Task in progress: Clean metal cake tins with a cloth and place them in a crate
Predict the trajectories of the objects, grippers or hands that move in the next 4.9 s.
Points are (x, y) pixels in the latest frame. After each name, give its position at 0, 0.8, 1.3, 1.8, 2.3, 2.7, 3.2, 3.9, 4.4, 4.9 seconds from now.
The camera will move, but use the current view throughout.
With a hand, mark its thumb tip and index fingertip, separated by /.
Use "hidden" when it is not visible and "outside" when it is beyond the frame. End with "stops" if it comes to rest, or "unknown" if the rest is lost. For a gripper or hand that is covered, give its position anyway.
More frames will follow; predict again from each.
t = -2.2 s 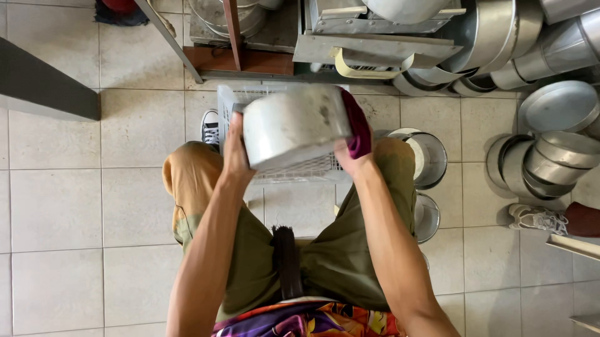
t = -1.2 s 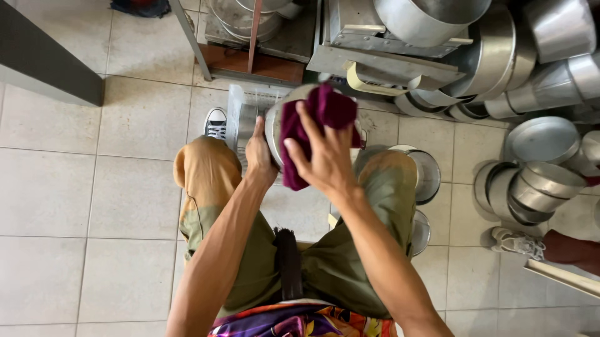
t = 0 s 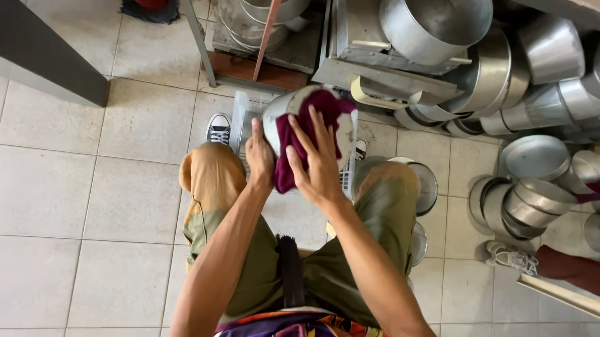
round metal cake tin with dark spots: (305, 131) (309, 138) (313, 113) (305, 125) (322, 129) (332, 142) (321, 172) (328, 134) (313, 137) (318, 171)
magenta cloth: (307, 134) (343, 136) (363, 142) (329, 142) (288, 151) (300, 153) (325, 133) (307, 130) (306, 170) (329, 130)
left hand: (256, 125)/(272, 141) (268, 123)/(277, 149) (249, 110)/(254, 115) (278, 113)/(271, 98) (274, 118)/(281, 96) (297, 123)/(301, 104) (299, 133)/(297, 137) (299, 129)/(296, 102) (292, 126)/(287, 107) (310, 132)/(308, 131)
right hand: (288, 148)/(290, 115) (348, 122)/(346, 106) (365, 115)/(359, 115) (333, 128)/(339, 118) (283, 152)/(279, 149) (291, 151)/(286, 138) (315, 152)/(312, 149) (304, 112)/(299, 106) (316, 171)/(307, 164) (308, 151)/(303, 150)

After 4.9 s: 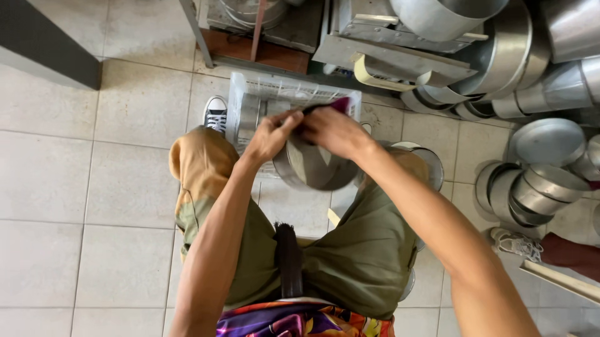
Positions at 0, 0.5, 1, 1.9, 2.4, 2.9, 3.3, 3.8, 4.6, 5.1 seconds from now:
round metal cake tin with dark spots: (317, 154) (290, 118) (285, 151) (263, 157) (253, 159) stops
magenta cloth: (328, 110) (317, 154) (304, 154) (275, 160) (338, 117) (461, 214) (401, 211) (406, 212) (382, 256) (433, 260)
round metal cake tin: (420, 227) (420, 227) (420, 227) (420, 227) (420, 227) (420, 227) (420, 227) (420, 227) (420, 229) (448, 236)
left hand: (307, 113)/(305, 112) (248, 88)/(248, 96) (251, 91)/(246, 95) (265, 107)/(256, 102) (279, 111)/(279, 103) (475, 148)/(485, 141) (415, 205)/(410, 201) (424, 210)/(419, 205) (430, 210)/(424, 205) (460, 200)/(471, 197)
right hand: (306, 133)/(301, 132) (297, 176)/(291, 138) (311, 169)/(297, 133) (259, 167)/(266, 141) (344, 87)/(343, 99) (476, 210)/(486, 204) (404, 199)/(403, 193) (402, 198)/(399, 195) (384, 245)/(384, 240) (436, 256)/(440, 247)

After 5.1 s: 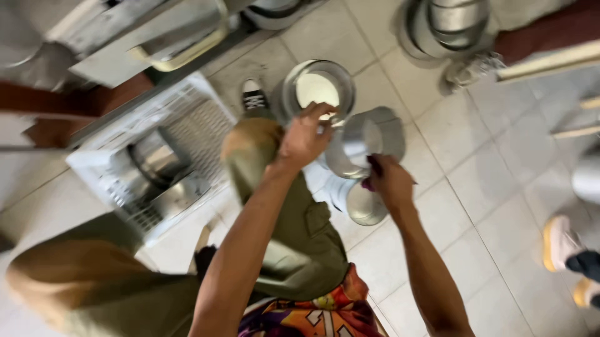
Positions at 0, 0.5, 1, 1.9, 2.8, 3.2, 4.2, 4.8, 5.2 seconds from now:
magenta cloth: (372, 174) (257, 186) (173, 172) (86, 206) (80, 171) (104, 202) (105, 206) (64, 215) (63, 201)
round metal cake tin: (371, 141) (179, 139) (113, 210) (102, 178) (140, 189) (100, 177) (87, 191) (114, 213) (117, 206)
left hand: (329, 120)/(335, 110) (79, 189)/(96, 169) (11, 238)/(59, 242) (117, 191)/(133, 201) (106, 194)/(135, 196) (98, 204)/(109, 192) (74, 223)/(106, 205) (84, 197)/(124, 216) (98, 192)/(127, 208)
right hand: (372, 169)/(372, 157) (235, 125)/(240, 121) (142, 153)/(147, 138) (83, 207)/(48, 193) (79, 167)/(89, 164) (123, 229)/(101, 210) (115, 229)/(104, 198) (83, 243)/(70, 226) (78, 225)/(45, 200)

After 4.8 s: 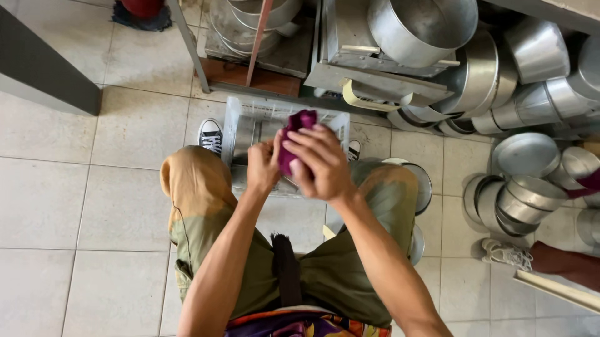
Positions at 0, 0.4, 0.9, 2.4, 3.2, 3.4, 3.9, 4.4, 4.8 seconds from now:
magenta cloth: (295, 139) (303, 130) (313, 141) (333, 144) (345, 139) (363, 135) (345, 140) (326, 132) (341, 159)
round metal cake tin: (302, 159) (306, 157) (300, 164) (299, 156) (301, 151) (317, 149) (300, 143) (306, 154) (299, 146)
left hand: (285, 135)/(286, 165) (293, 138)/(290, 161) (293, 139)/(283, 163) (262, 129)/(262, 157) (265, 150)/(271, 142) (266, 128)/(275, 123) (255, 128)/(266, 137) (265, 132)/(267, 138) (266, 132)/(278, 130)
right hand: (290, 163)/(283, 146) (295, 150)/(294, 122) (293, 163)/(294, 132) (339, 142)/(332, 130) (353, 135)/(335, 131) (368, 133)/(366, 125) (354, 144)/(351, 127) (318, 137)/(329, 117) (349, 135)/(333, 140)

